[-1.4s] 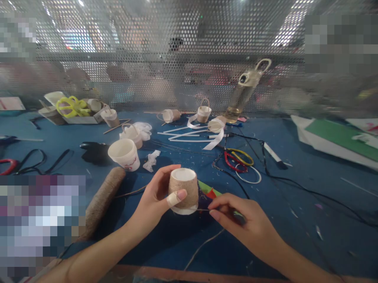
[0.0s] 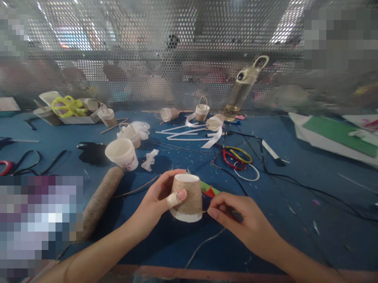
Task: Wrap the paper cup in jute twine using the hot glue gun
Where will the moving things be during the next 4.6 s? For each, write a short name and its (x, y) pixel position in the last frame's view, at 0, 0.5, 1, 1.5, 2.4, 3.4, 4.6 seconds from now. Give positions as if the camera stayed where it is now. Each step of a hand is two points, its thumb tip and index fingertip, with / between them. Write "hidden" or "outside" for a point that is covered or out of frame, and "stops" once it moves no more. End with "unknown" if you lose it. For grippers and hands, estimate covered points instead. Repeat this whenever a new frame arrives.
twine-wrapped paper cup: (187, 197) (188, 198) (190, 200) (190, 201) (181, 194) (169, 183) (174, 190)
blue hot glue gun: (206, 201) (206, 201) (206, 201) (206, 201) (206, 201) (203, 200) (244, 227)
jute twine strand: (207, 211) (207, 211) (207, 210) (208, 210) (202, 214) (181, 229) (181, 229)
left hand: (186, 189)/(186, 174) (186, 189)/(187, 175) (187, 192)/(187, 176) (187, 196)/(188, 177) (180, 185)/(183, 169) (161, 172)/(171, 159) (167, 181)/(179, 163)
right hand: (207, 209)/(212, 217) (207, 209)/(211, 217) (208, 208)/(213, 217) (210, 207)/(213, 215) (204, 221)/(204, 221) (224, 209)/(207, 195) (227, 225)/(244, 227)

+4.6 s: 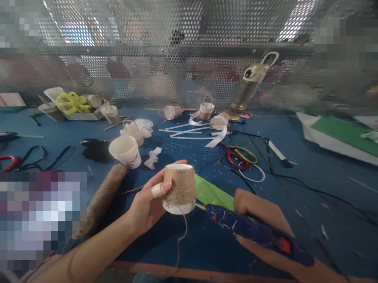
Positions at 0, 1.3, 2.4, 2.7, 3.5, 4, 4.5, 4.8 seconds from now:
blue hot glue gun: (254, 231) (251, 238) (248, 231) (247, 232) (247, 232) (248, 235) (217, 199) (215, 202)
left hand: (171, 180)/(184, 162) (182, 183)/(185, 165) (178, 178)/(183, 164) (180, 180)/(183, 164) (182, 181)/(186, 166) (182, 180)/(187, 166) (176, 175)/(180, 161) (183, 181)/(182, 163)
right hand: (233, 226)/(251, 230) (232, 222)/(248, 231) (231, 217)/(251, 226) (231, 218)/(249, 228) (233, 219)/(249, 226) (231, 220)/(247, 229) (215, 206)/(217, 187) (213, 254)/(211, 234)

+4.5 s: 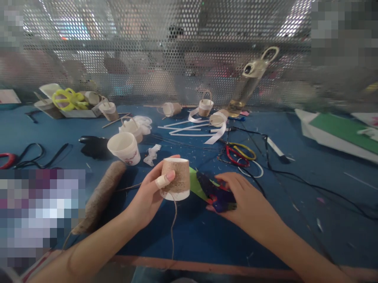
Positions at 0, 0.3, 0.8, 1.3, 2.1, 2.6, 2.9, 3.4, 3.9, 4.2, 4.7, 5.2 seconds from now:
twine-wrapped paper cup: (175, 179) (180, 181) (186, 187) (187, 187) (192, 196) (193, 196) (194, 197) (194, 197) (195, 198) (195, 198) (192, 192) (189, 187)
jute twine strand: (174, 220) (174, 220) (209, 212) (209, 209) (211, 212) (211, 212) (212, 211) (212, 211) (213, 211) (213, 210) (211, 206) (212, 207)
left hand: (175, 170)/(179, 157) (182, 177)/(181, 159) (194, 190)/(187, 164) (193, 190)/(187, 165) (196, 193)/(195, 171) (196, 195)/(196, 172) (197, 197)/(196, 173) (197, 197)/(195, 173) (197, 201)/(197, 174) (195, 199)/(197, 173) (195, 195)/(191, 168) (190, 185)/(188, 163)
right hand: (214, 201)/(216, 182) (212, 247)/(210, 227) (212, 227)/(210, 211) (210, 209)/(214, 215) (209, 210)/(215, 217) (210, 210)/(216, 217) (211, 208)/(217, 217) (212, 209)/(218, 218) (212, 209)/(218, 218) (212, 208)/(216, 216) (211, 206)/(213, 211) (212, 212)/(212, 215)

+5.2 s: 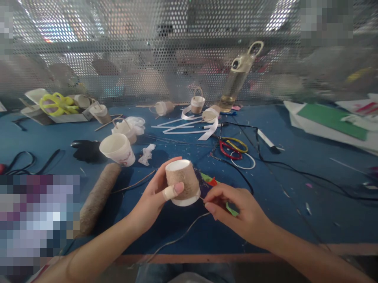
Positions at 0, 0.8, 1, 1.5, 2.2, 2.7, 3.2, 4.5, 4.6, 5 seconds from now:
twine-wrapped paper cup: (182, 182) (170, 174) (171, 176) (170, 175) (172, 181) (173, 182) (174, 182) (175, 180) (175, 180) (171, 177)
blue hot glue gun: (206, 190) (204, 189) (211, 194) (221, 184) (246, 208) (245, 209) (245, 212) (233, 215) (233, 215) (232, 207)
jute twine strand: (204, 200) (181, 210) stops
left hand: (182, 181)/(181, 160) (158, 162)/(172, 156) (158, 164)/(171, 157) (160, 165)/(169, 156) (165, 170)/(173, 159) (167, 171)/(175, 160) (169, 173)/(175, 160) (178, 176)/(176, 161) (179, 176)/(176, 161) (174, 171)/(172, 158)
right hand: (205, 205)/(206, 207) (221, 195)/(208, 185) (232, 198)/(216, 193) (238, 190)/(221, 180) (232, 205)/(241, 205) (234, 201)/(241, 206) (234, 202)/(243, 208) (232, 199)/(234, 208) (231, 197)/(234, 208) (232, 201)/(232, 202)

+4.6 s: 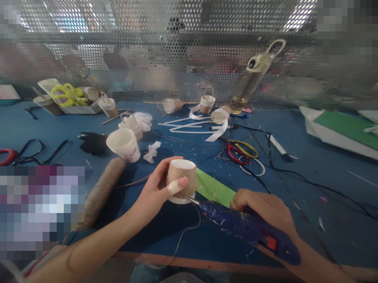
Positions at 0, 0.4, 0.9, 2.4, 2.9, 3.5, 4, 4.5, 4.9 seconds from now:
twine-wrapped paper cup: (181, 182) (178, 178) (175, 176) (191, 192) (193, 197) (197, 200) (196, 200) (182, 187) (176, 182)
blue hot glue gun: (245, 226) (244, 217) (217, 197) (217, 197) (217, 197) (217, 197) (217, 197) (217, 197) (209, 195)
jute twine strand: (197, 225) (197, 225) (197, 225) (214, 210) (214, 212) (219, 211) (219, 212) (188, 219) (188, 219)
left hand: (186, 177)/(183, 161) (181, 172)/(179, 157) (173, 167)/(176, 155) (187, 184)/(193, 169) (190, 190)/(197, 172) (193, 194)/(201, 175) (190, 191)/(198, 173) (178, 171)/(188, 164) (172, 165)/(182, 159)
right hand: (239, 205)/(242, 216) (240, 208)/(240, 210) (209, 220)/(209, 185) (215, 208)/(218, 216) (214, 208)/(217, 216) (220, 208)/(222, 217) (218, 210)/(221, 219) (220, 206)/(209, 203) (229, 203)/(212, 189)

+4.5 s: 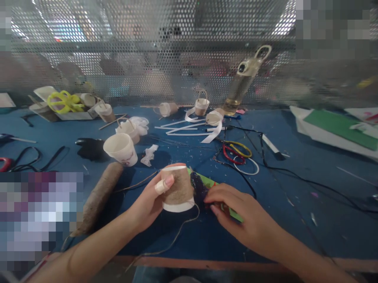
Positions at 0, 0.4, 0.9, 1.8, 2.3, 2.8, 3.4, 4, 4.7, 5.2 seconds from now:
twine-wrapped paper cup: (178, 189) (172, 183) (172, 184) (168, 177) (173, 182) (175, 182) (176, 182) (173, 182) (171, 177) (180, 184)
blue hot glue gun: (202, 193) (205, 196) (213, 194) (246, 210) (237, 221) (237, 225) (235, 227) (237, 223) (213, 197) (206, 194)
left hand: (173, 173)/(184, 166) (167, 167)/(178, 162) (164, 167)/(178, 162) (161, 160)/(173, 159) (165, 165)/(179, 163) (171, 170)/(180, 164) (173, 171)/(178, 166) (169, 168)/(178, 163) (164, 163)/(174, 160) (176, 174)/(181, 165)
right hand: (215, 206)/(205, 203) (225, 202)/(208, 190) (232, 202)/(218, 193) (226, 207)/(238, 214) (222, 219)/(238, 222) (234, 228)/(239, 223) (227, 222)/(237, 222) (231, 221)/(241, 221) (206, 218)/(210, 183) (215, 261)/(195, 208)

